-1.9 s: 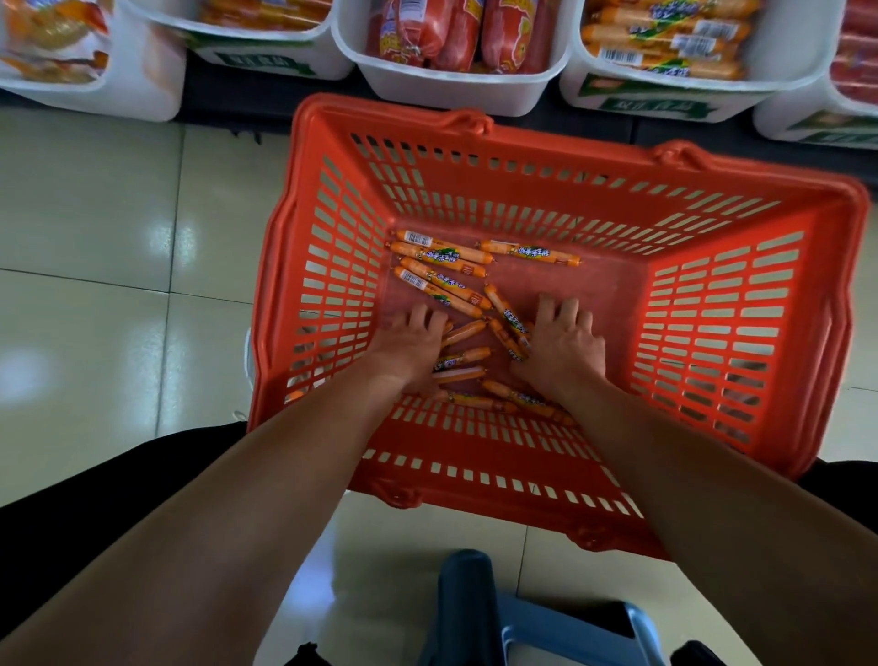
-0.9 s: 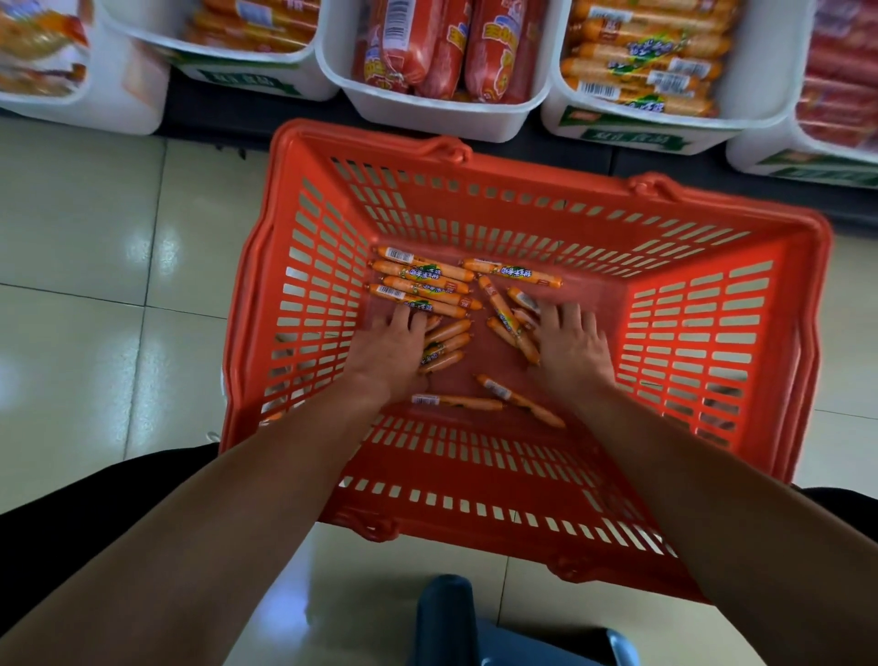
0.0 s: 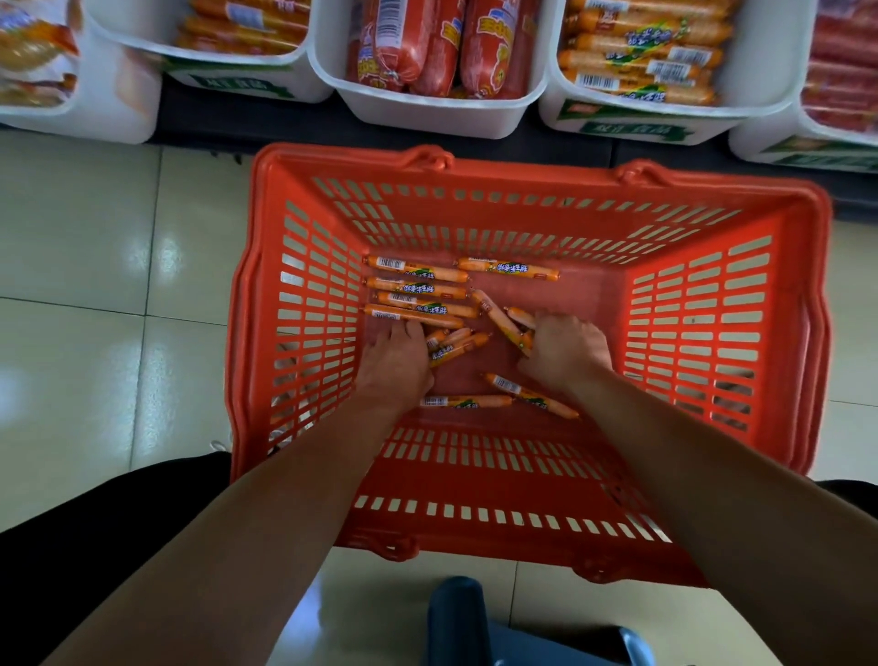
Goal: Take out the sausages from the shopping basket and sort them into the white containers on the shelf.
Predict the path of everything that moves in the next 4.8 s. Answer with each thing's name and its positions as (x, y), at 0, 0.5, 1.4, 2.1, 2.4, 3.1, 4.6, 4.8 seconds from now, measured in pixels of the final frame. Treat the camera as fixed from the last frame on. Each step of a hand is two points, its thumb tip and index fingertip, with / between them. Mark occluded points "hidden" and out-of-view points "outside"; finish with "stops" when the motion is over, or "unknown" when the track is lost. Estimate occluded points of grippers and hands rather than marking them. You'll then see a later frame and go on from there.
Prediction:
bunch of orange sausages: (447, 345) (450, 351) (488, 60) outside outside outside outside outside
bunch of orange sausages: (514, 327) (535, 320) outside outside (619, 41) (648, 17) (693, 51) (693, 51)
left hand: (428, 374)/(412, 333) (431, 380)/(424, 342) (469, 157)/(456, 27) (483, 44)/outside (481, 54)/outside (489, 65)/(463, 6) (584, 19)/outside (680, 10)/outside
right hand: (521, 361)/(539, 331) (524, 356)/(543, 330) (858, 75)/outside outside (627, 104)/(632, 22) (653, 73)/(652, 60) (810, 33)/outside (843, 85)/(864, 46)

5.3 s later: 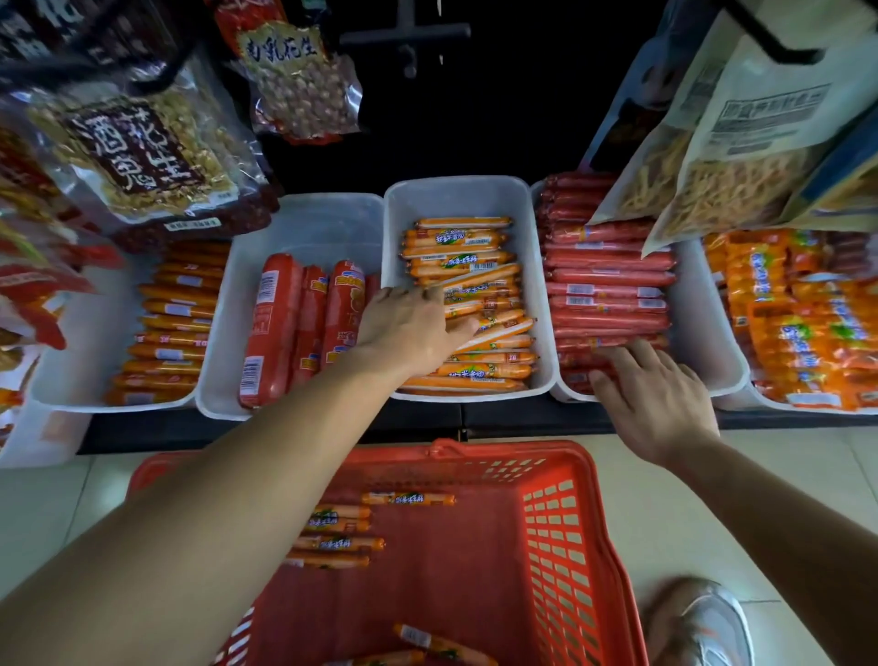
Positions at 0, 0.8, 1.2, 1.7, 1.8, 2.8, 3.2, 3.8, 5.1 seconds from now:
bunch of orange sausages: (333, 536) (333, 536) (333, 536) (333, 536) (333, 536) (333, 536) (333, 536) (351, 524) (330, 552)
few orange sausages: (423, 650) (423, 650) (423, 650) (423, 650) (423, 650) (423, 650) (423, 650) (418, 631) (380, 602)
left hand: (475, 318)/(436, 299) (503, 335)/(484, 276) (505, 320)/(476, 269) (490, 294)/(472, 256) (510, 324)/(498, 280) (318, 491)/(318, 439) outside/(295, 633) (332, 581)/(325, 494) (326, 600)/(300, 558)
right hand: (598, 371)/(601, 365) (598, 368)/(596, 371) (598, 369)/(596, 369) (599, 369)/(597, 373) (598, 369)/(597, 376) (482, 421)/(487, 379) outside/(420, 603) (397, 645)/(390, 617) (390, 607)/(383, 583)

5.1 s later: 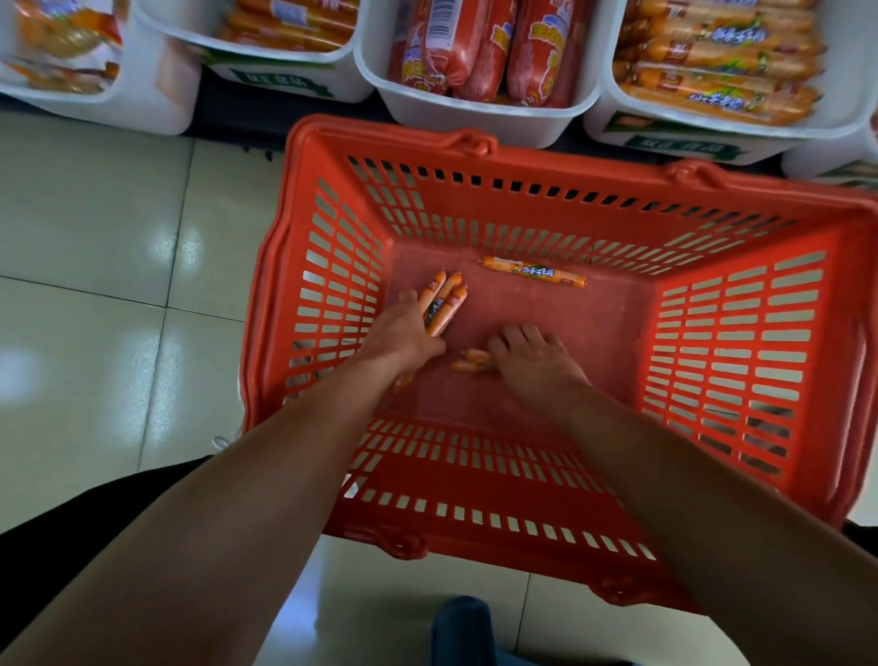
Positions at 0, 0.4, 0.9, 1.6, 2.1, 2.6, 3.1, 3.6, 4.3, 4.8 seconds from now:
bunch of orange sausages: (435, 310) (425, 309) (427, 310) (454, 174) (487, 37) (505, 55) (660, 29) (749, 31) hidden hidden
few orange sausages: (480, 361) (506, 297) (504, 301) (749, 129) outside (759, 6) (769, 8) hidden hidden hidden
orange sausage: (534, 272) (509, 267) (497, 290) (738, 88) outside hidden hidden hidden hidden hidden
left hand: (443, 343)/(416, 303) (434, 341)/(408, 304) (444, 339)/(412, 306) (498, 268)/(439, 147) (567, 142)/outside (560, 107)/(520, 15) (693, 85)/outside (778, 117)/outside outside (734, 61)/outside
right hand: (503, 363)/(494, 344) (542, 298)/(532, 277) (520, 323)/(524, 300) (743, 233)/(785, 171) outside (751, 48)/outside (850, 103)/outside (844, 113)/outside (792, 26)/outside (769, 46)/outside

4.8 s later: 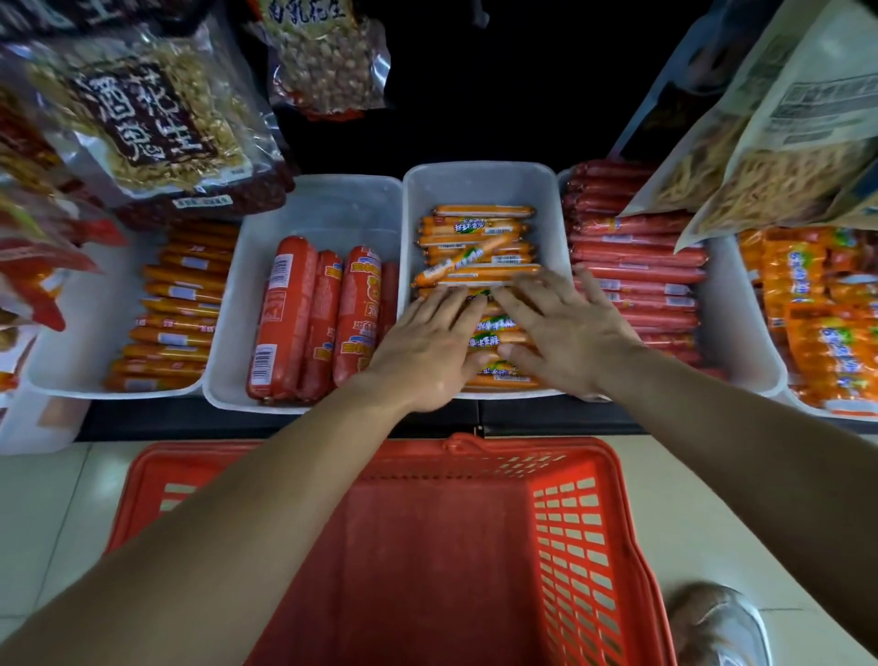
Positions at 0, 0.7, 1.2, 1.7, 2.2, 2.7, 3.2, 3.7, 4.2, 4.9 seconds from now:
left hand: (487, 347)/(477, 288) (511, 311)/(495, 267) (497, 285)/(493, 234) (519, 355)/(506, 285) (511, 308)/(492, 248) (506, 284)/(502, 225) (508, 263)/(495, 218) (504, 287)/(494, 236) (504, 360)/(488, 297) (430, 324)/(435, 273)
right hand: (499, 342)/(498, 283) (527, 340)/(534, 282) (526, 337)/(522, 295) (538, 337)/(568, 274) (529, 329)/(566, 271) (532, 331)/(567, 269) (529, 336)/(564, 270) (531, 338)/(563, 270) (529, 344)/(561, 272) (468, 366)/(461, 292)

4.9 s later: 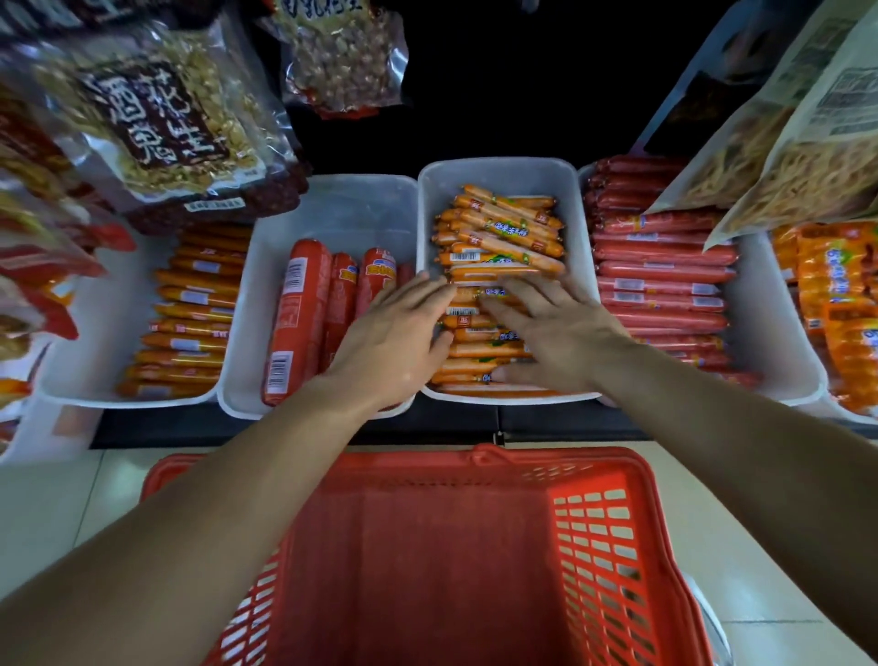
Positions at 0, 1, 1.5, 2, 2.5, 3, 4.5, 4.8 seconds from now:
left hand: (451, 329)/(455, 276) (505, 285)/(493, 230) (549, 277)/(539, 213) (551, 263)/(529, 196) (532, 257)/(514, 199) (518, 309)/(456, 250) (501, 227)/(465, 201) (500, 213)/(467, 192)
right hand: (490, 372)/(481, 294) (553, 283)/(545, 266) (583, 306)/(582, 252) (581, 309)/(580, 253) (573, 310)/(581, 249) (571, 312)/(579, 253) (503, 276)/(513, 201) (502, 278)/(520, 199)

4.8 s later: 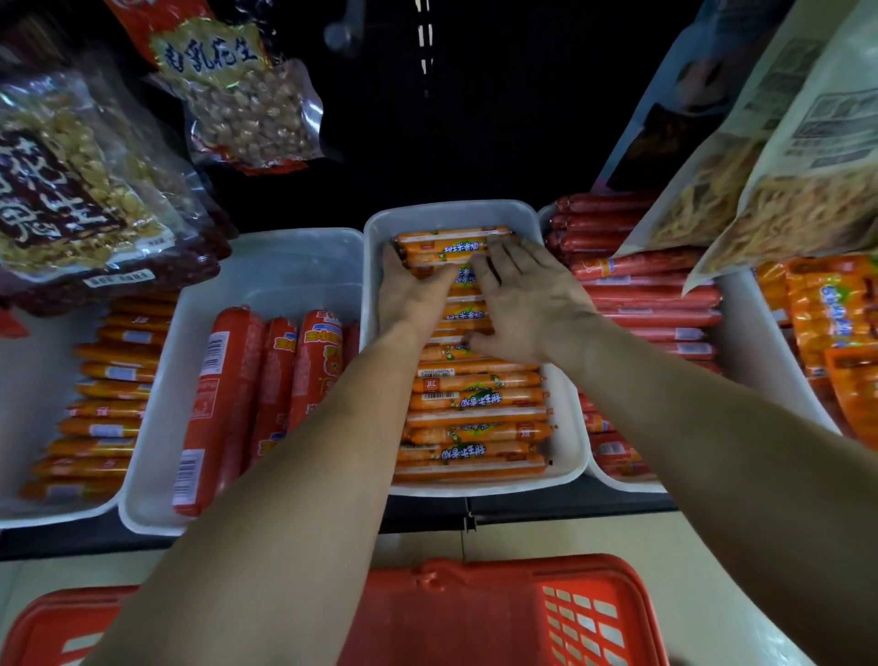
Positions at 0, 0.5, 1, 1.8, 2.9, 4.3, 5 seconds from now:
left hand: (454, 261)/(419, 240) (446, 258)/(427, 241) (438, 280)/(409, 278) (453, 360)/(435, 336) (477, 417)/(447, 367) (306, 475)/(318, 463) (475, 440)/(436, 396)
right hand: (461, 334)/(476, 245) (457, 336)/(471, 245) (464, 333)/(472, 248) (502, 324)/(481, 270) (478, 409)/(483, 320) (402, 454)/(390, 453) (511, 410)/(494, 370)

